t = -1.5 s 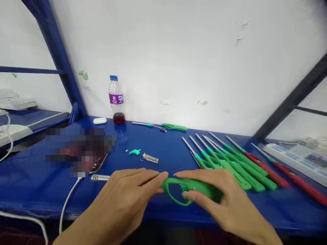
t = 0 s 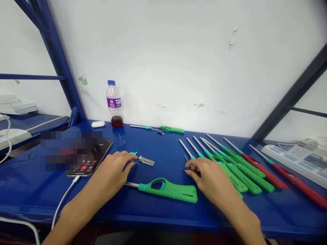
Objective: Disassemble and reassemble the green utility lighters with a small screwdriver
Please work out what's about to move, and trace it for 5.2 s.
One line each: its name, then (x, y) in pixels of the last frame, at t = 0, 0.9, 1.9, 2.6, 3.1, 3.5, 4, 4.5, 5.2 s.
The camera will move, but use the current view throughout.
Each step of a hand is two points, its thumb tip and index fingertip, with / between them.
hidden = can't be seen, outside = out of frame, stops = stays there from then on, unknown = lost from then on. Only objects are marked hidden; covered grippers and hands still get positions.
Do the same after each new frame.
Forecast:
small screwdriver with translucent handle: (189, 163) (202, 167) (189, 186) (183, 191) (179, 189) (173, 187) (172, 183) (192, 165) (213, 178)
tiny metal screw: hidden hidden (153, 169) (149, 165) (146, 163) (142, 161) hidden hidden (169, 184)
left hand: (132, 160)/(137, 159) (136, 157)/(133, 164) (155, 161)/(158, 162) (152, 159)/(153, 163) (148, 156)/(149, 161) (144, 156)/(145, 160) (144, 153)/(147, 158) (164, 173)/(164, 177) (168, 180)/(170, 184)
right hand: (189, 170)/(187, 168) (204, 168)/(203, 170) (189, 182)/(188, 192) (185, 183)/(188, 198) (179, 181)/(185, 197) (176, 181)/(179, 198) (177, 176)/(175, 187) (189, 162)/(199, 159) (208, 163)/(212, 160)

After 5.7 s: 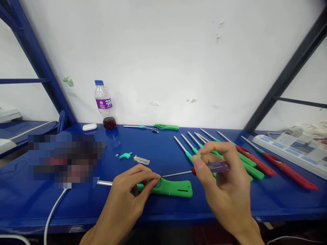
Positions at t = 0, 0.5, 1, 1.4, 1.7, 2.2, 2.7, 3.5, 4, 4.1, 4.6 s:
green utility lighter: (157, 187) (157, 187) (157, 187) (157, 187) (147, 185) (145, 191) (145, 190) (137, 194) stops
small screwdriver with translucent handle: (194, 171) (190, 173) (193, 171) (216, 174) (205, 168) (204, 167) (205, 165) (192, 165) (188, 161) (190, 160) (202, 172)
tiny metal screw: (160, 177) (159, 178) (166, 185) (189, 183) hidden hidden hidden hidden (193, 184) stops
left hand: (159, 178)/(163, 180) (158, 178)/(164, 177) (162, 185)/(167, 192) (184, 181)/(190, 187) (186, 183)/(191, 186) (186, 180)/(189, 184) (186, 178)/(187, 181) (171, 191)/(177, 179) (169, 191)/(176, 180) (169, 191)/(176, 179) (171, 192)/(177, 183)
right hand: (194, 159)/(197, 156) (193, 161)/(193, 158) (188, 161)/(195, 154) (217, 160)/(212, 163) (196, 162)/(197, 167) (196, 158)/(194, 160) (198, 154)/(195, 154) (186, 161)/(183, 158) (183, 156)/(182, 155) (187, 155)/(185, 151) (196, 175)/(193, 175)

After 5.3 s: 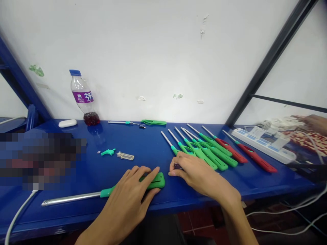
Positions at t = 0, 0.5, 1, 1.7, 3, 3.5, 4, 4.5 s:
green utility lighter: (115, 189) (113, 193) (113, 192) (113, 186) (107, 190) stops
small screwdriver with translucent handle: (177, 166) (180, 163) (180, 155) hidden hidden (180, 169) (183, 172) (180, 174)
tiny metal screw: hidden hidden hidden (160, 164) (141, 169) (150, 176) (158, 182) (159, 183)
left hand: (153, 186)/(160, 170) (158, 193)/(161, 171) (158, 192)/(159, 180) (153, 188)/(159, 169) (142, 164)/(143, 174) (146, 167)/(148, 167) (156, 182)/(165, 181) (156, 183)/(166, 182)
right hand: (171, 171)/(173, 175) (172, 161)/(175, 171) (176, 152)/(178, 164) (162, 162)/(163, 170) (137, 168)/(144, 179) (194, 132)/(202, 162) (211, 136)/(214, 173) (210, 137)/(213, 178)

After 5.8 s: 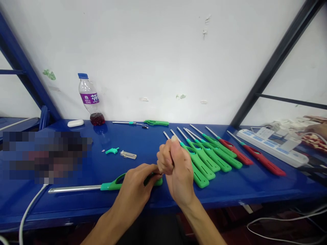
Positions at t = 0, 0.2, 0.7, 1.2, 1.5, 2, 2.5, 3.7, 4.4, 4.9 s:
small screwdriver with translucent handle: (165, 165) (164, 165) (164, 165) (164, 165) (162, 162) (161, 157) (163, 160) (164, 163) stops
left hand: (158, 174)/(164, 176) (157, 174)/(162, 176) (155, 173)/(159, 177) (157, 175)/(166, 170) (152, 184)/(158, 176) stops
right hand: (171, 137)/(170, 167) (174, 138)/(165, 160) (174, 138)/(164, 156) (168, 137)/(160, 151) (167, 139)/(160, 155) (159, 145)/(152, 144) (161, 148)/(152, 144) (168, 157)/(150, 148) (165, 155)/(151, 147) (166, 156)/(152, 151)

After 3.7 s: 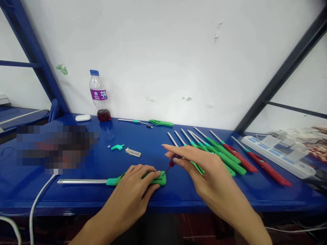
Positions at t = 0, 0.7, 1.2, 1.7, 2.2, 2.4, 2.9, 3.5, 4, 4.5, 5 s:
green utility lighter: (120, 180) (120, 179) (119, 180) (118, 180) (119, 179) (119, 179) (119, 180) (120, 180) (120, 181) (173, 184) (196, 168)
small screwdriver with translucent handle: (172, 163) (170, 162) (171, 162) (172, 161) (172, 162) (170, 160) (169, 160) (169, 161) (174, 159) (242, 152) (238, 148)
left hand: (156, 182)/(163, 175) (156, 184)/(162, 176) (155, 182)/(162, 175) (156, 182)/(162, 175) (155, 182)/(163, 175) (155, 182)/(162, 175) (154, 182)/(163, 175) (155, 183)/(163, 175) (151, 180)/(162, 175) (194, 210)/(200, 208) (197, 197)/(204, 195)
right hand: (176, 157)/(159, 146) (173, 155)/(160, 146) (173, 156)/(160, 150) (171, 153)/(165, 151) (172, 156)/(162, 140) (173, 152)/(162, 147) (167, 154)/(161, 146) (166, 155)/(160, 153) (173, 150)/(169, 146) (265, 134)/(259, 132) (259, 133)/(249, 131)

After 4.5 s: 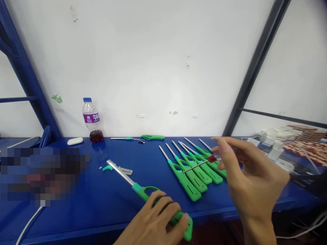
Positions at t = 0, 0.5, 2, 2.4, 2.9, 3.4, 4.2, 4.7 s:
green utility lighter: (147, 194) (173, 178) (136, 174) stops
small screwdriver with translucent handle: (211, 159) (208, 156) (140, 174) stops
green lighter casing half: (153, 137) (153, 137) (150, 137) (152, 138) (151, 143) (120, 193) (113, 195) (113, 195)
green lighter casing half: hidden hidden hidden hidden hidden hidden (160, 141) (151, 141)
left hand: (181, 221)/(188, 219) (188, 209)/(195, 206) (121, 175)/(111, 154) (122, 173)/(111, 153) (111, 167)/(108, 149) (78, 160)/(84, 141) (77, 162)/(89, 147) (76, 163)/(87, 147)
right hand: (220, 143)/(216, 142) (216, 143)/(210, 142) (156, 139)/(157, 135) (157, 142)/(157, 138) (160, 145)/(159, 142) (132, 198)/(132, 182) (164, 145)/(163, 139) (145, 142)/(144, 135)

